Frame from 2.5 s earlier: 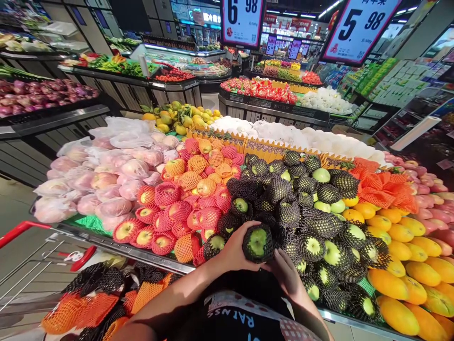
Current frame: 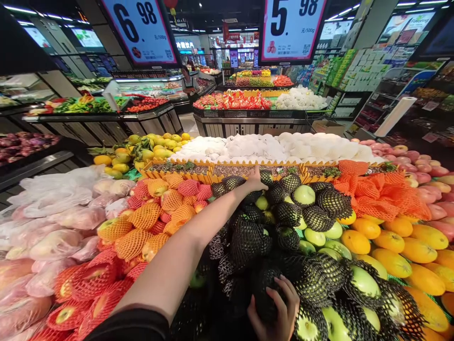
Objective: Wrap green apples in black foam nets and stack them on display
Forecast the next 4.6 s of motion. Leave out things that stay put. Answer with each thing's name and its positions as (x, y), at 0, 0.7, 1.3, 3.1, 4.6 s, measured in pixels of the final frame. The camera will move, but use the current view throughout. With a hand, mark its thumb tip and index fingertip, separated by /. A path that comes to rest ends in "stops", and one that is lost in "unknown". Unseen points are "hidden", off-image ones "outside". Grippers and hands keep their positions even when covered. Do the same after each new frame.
right hand: (261, 292)/(265, 292) (257, 287)/(266, 288) (258, 288)/(267, 286) (259, 289)/(281, 285) outside

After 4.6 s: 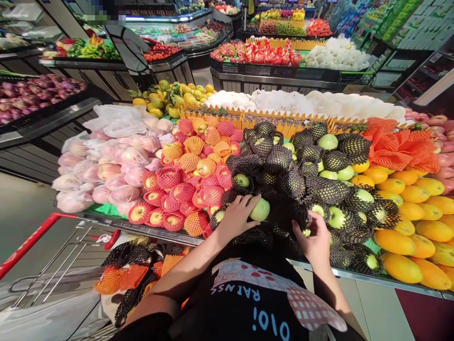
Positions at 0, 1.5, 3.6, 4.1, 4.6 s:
green apple: (260, 209) (266, 211) (261, 234) (259, 238) (267, 231)
black foam net: hidden (265, 223) (261, 233) (258, 235) (267, 228)
left hand: (259, 223)/(261, 196) (259, 205)/(254, 212) (250, 247)/(270, 221) (247, 241)/(269, 221) (265, 233)/(271, 221)
right hand: (294, 221)/(302, 214) (279, 207)/(278, 214) (275, 214)/(272, 219) (270, 220)/(269, 226) (273, 228)/(272, 214)

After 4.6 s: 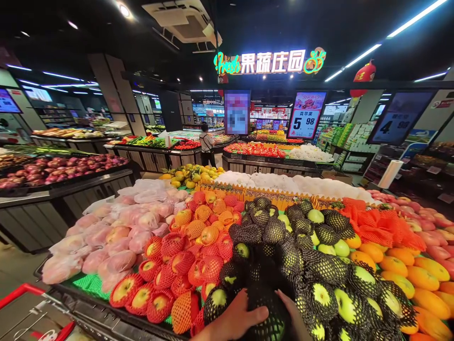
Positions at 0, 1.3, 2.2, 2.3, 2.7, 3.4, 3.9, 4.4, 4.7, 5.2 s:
green apple: (268, 316) (300, 306) (278, 205) stops
black foam net: (268, 313) (301, 306) (278, 205) stops
green apple: hidden hidden hidden hidden hidden hidden (282, 219) (283, 216) (289, 211) (307, 241)
left hand: (265, 312)/(272, 301) (255, 294)/(255, 291) (221, 267)/(222, 269) (222, 266)/(222, 268) (230, 256)/(230, 260) (230, 257)/(231, 262) (225, 258)/(227, 262) (221, 257)/(229, 261) (228, 258)/(236, 262) (245, 314)/(249, 301)
right hand: (275, 315)/(272, 294) (332, 311)/(299, 287) (277, 208)/(278, 199) (278, 208)/(278, 199) (277, 218)/(278, 215) (282, 224)/(284, 223) (285, 222)/(288, 219) (287, 223)/(286, 212) (290, 219)/(292, 205) (306, 245)/(316, 230)

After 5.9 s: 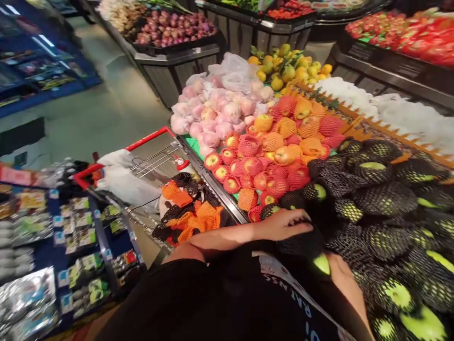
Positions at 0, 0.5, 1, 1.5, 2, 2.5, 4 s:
green apple: (321, 263) (318, 269) (319, 277) (333, 274) (324, 237) (331, 248) (341, 252)
black foam net: hidden hidden hidden hidden (317, 208) (312, 274) (325, 282)
left hand: (313, 232)/(311, 231) (320, 240)/(319, 233) (313, 263)/(319, 254) (309, 207)/(305, 207) (298, 211)/(309, 205) (327, 264)/(314, 262) (325, 272)/(331, 267)
right hand: (320, 275)/(316, 249) (311, 279)/(331, 261) (307, 282)/(325, 270) (321, 281)/(339, 260) (309, 237)/(328, 226) (316, 248)/(338, 230) (336, 285)/(330, 285)

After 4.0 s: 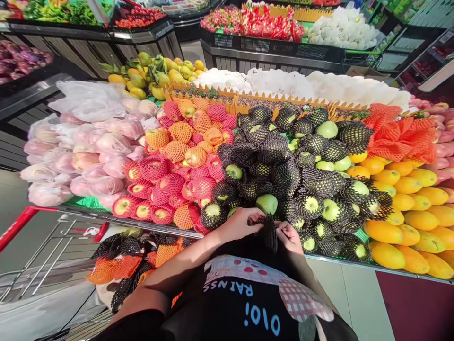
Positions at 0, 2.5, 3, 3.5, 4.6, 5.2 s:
green apple: (267, 204) (257, 230) (258, 231) (260, 227) hidden (288, 112)
black foam net: (268, 234) (257, 228) (257, 230) (258, 227) hidden (288, 112)
left hand: (263, 227)/(267, 219) (247, 213)/(261, 214) (244, 215)/(262, 217) unknown
right hand: (274, 230)/(275, 232) (275, 220)/(270, 217) (281, 217)/(266, 215) (269, 238)/(272, 209) unknown

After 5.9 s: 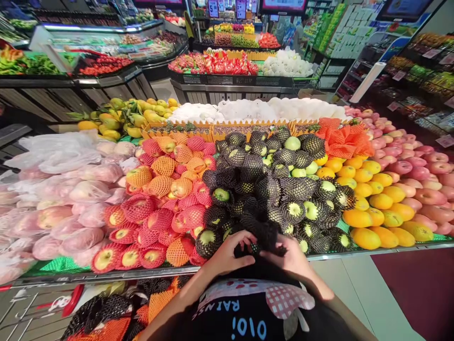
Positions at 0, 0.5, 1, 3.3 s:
black foam net: (264, 236) (265, 256) (300, 261) (345, 215)
left hand: (258, 261)/(255, 247) (254, 270)/(257, 266) (295, 267)/(300, 266) (339, 238)/(337, 241)
right hand: (262, 251)/(271, 254) (267, 266)/(270, 273) unknown

